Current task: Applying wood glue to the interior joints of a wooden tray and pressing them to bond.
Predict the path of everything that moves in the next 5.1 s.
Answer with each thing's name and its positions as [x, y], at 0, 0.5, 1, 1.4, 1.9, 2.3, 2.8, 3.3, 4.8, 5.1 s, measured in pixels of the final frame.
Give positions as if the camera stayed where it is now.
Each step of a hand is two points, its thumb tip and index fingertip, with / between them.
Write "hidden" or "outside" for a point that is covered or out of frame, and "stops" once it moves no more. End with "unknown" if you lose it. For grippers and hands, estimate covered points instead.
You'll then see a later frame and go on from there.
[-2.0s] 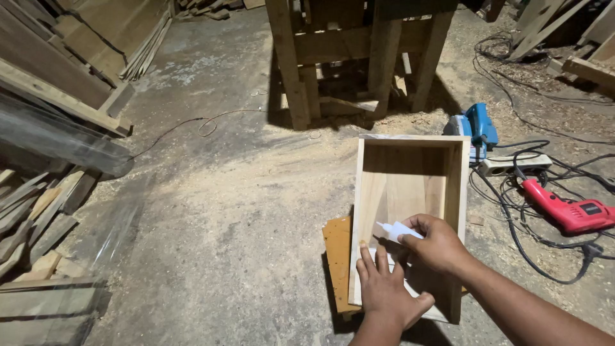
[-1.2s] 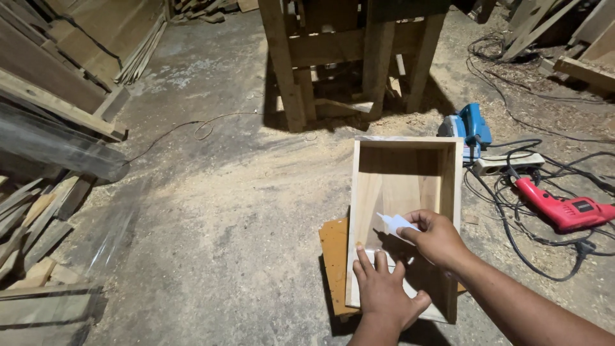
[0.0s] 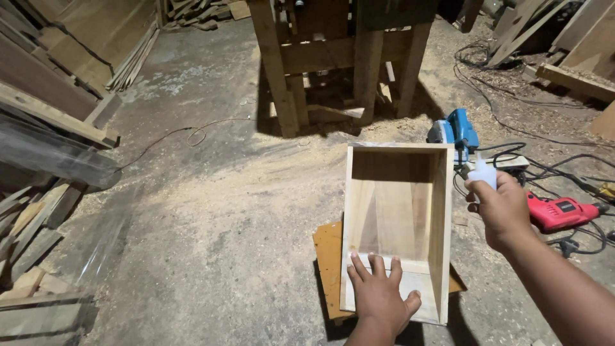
small white glue bottle: [482, 179] [473, 183] [473, 185] [470, 186] [466, 188] [448, 192] [469, 188] [467, 197] [463, 202] [462, 202]
left hand: [414, 290]/[394, 257] [414, 288]/[390, 256] [413, 290]/[391, 257] [414, 291]/[393, 256] [415, 292]/[392, 256] [414, 289]/[395, 257] [416, 290]/[394, 256] [408, 283]/[393, 256] stops
right hand: [473, 184]/[475, 175] [467, 188]/[467, 181] [467, 192]/[466, 183] [462, 193]/[461, 185] [459, 195]/[458, 184] [442, 200]/[438, 193] [462, 191]/[460, 185] [447, 204]/[460, 196] [442, 209]/[452, 203] [442, 210]/[453, 202]

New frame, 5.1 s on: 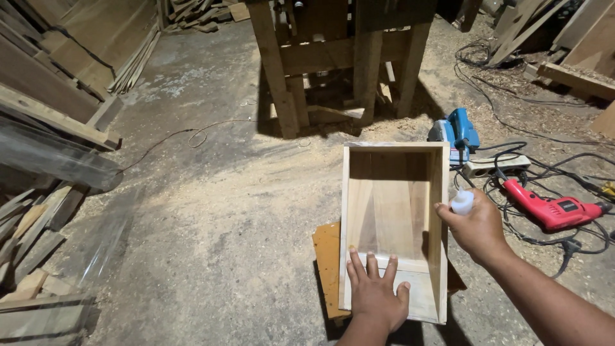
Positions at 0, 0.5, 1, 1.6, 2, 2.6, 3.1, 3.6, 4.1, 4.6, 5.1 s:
left hand: [405, 282]/[392, 256] [405, 282]/[392, 256] [405, 283]/[391, 256] [405, 284]/[391, 255] [405, 284]/[391, 254] [406, 287]/[390, 257] [397, 278]/[390, 257] [396, 281]/[393, 255] [405, 292]/[387, 259] [389, 302]/[382, 267] [396, 301]/[384, 263]

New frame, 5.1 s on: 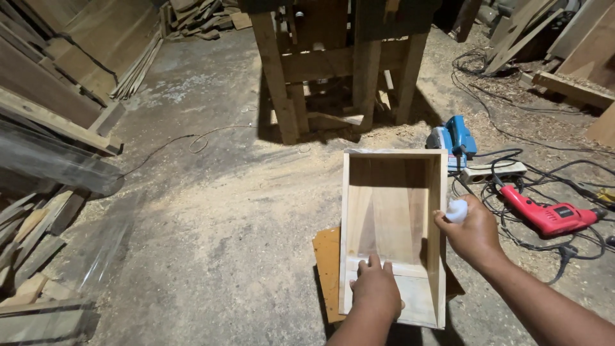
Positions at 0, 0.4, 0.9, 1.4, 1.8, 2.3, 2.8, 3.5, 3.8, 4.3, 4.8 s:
wooden tray: [393, 235] [393, 236] [394, 234] [394, 234] [395, 235] [393, 234] [391, 232] [388, 235] [385, 249] stops
small white glue bottle: [456, 210] [422, 224] [386, 240] [382, 244] [383, 241] [382, 241] [426, 188] [451, 181] [463, 213] [510, 274] [463, 336]
left hand: [395, 305]/[383, 266] [397, 304]/[381, 278] [392, 305]/[376, 265] [397, 305]/[377, 274] [396, 306]/[378, 283] [397, 303]/[375, 285] [409, 311]/[381, 265] [382, 321]/[383, 266] [360, 317]/[369, 281] [367, 330]/[388, 296] [367, 326]/[385, 292]
right hand: [441, 217]/[452, 210] [403, 233]/[407, 226] [392, 254]/[388, 246] [387, 258]/[388, 243] [390, 255]/[390, 243] [389, 255]/[390, 243] [418, 190]/[425, 185] [435, 199]/[450, 190] [439, 224]/[454, 222] [489, 270]/[489, 273] [449, 340]/[448, 336]

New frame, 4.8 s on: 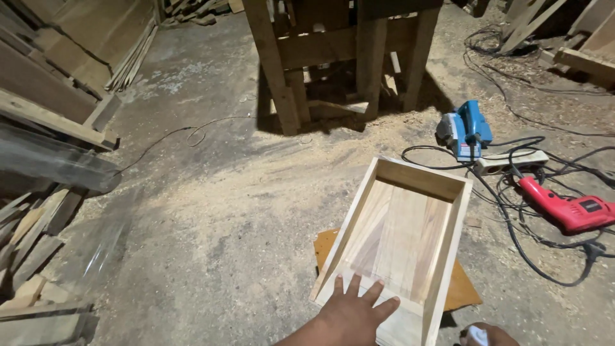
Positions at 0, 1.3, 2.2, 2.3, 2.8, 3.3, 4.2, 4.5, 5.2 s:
small white glue bottle: [478, 336] [462, 327] [448, 324] stops
left hand: [377, 343]/[397, 302] [377, 328]/[394, 302] [374, 328]/[391, 301] [373, 331]/[388, 307] [369, 332]/[383, 307] [372, 341]/[387, 304] outside/[387, 303] outside/[398, 308] outside/[395, 307]
right hand: [463, 342]/[462, 336] [466, 343]/[465, 318] [410, 296]/[412, 296] [407, 293]/[414, 292] [403, 286]/[404, 296] [399, 291]/[397, 300] [397, 274]/[398, 274] [391, 274]/[396, 282] [381, 279]/[398, 273]

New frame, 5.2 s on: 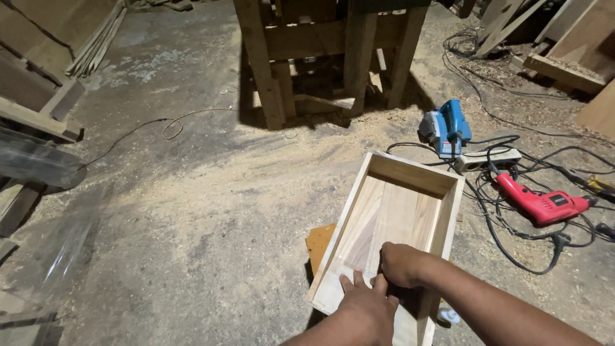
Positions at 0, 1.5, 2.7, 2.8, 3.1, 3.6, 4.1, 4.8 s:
left hand: [379, 342]/[391, 301] [377, 343]/[385, 299] [376, 326]/[388, 300] [377, 325]/[388, 300] [378, 326]/[388, 303] [381, 327]/[388, 300] [383, 322]/[389, 302] [383, 310]/[383, 301]
right hand: [376, 274]/[391, 267] [378, 262]/[388, 261] [376, 260]/[389, 261] [375, 260]/[388, 261] [373, 257]/[382, 258] [377, 261]/[382, 263] [378, 259]/[381, 263] [381, 265]/[381, 266]

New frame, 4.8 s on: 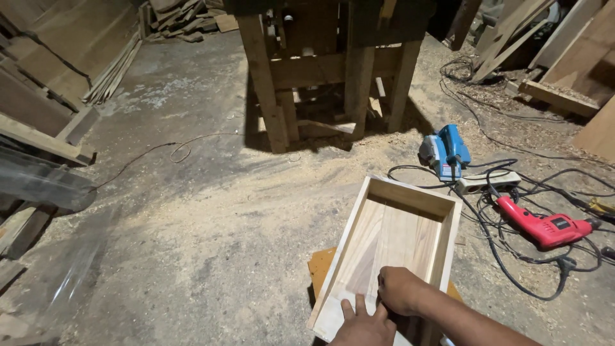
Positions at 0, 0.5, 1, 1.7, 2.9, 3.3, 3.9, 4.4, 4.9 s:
left hand: [387, 335]/[387, 326] outside/[382, 323] outside/[385, 324] outside/[389, 325] outside/[396, 334] stops
right hand: [384, 288]/[384, 289] [389, 294]/[386, 296] [393, 288]/[389, 293] [393, 286]/[389, 291] [385, 285]/[388, 284] [386, 283]/[389, 284] [383, 282]/[390, 283] [384, 278]/[388, 279] [383, 277]/[388, 273]

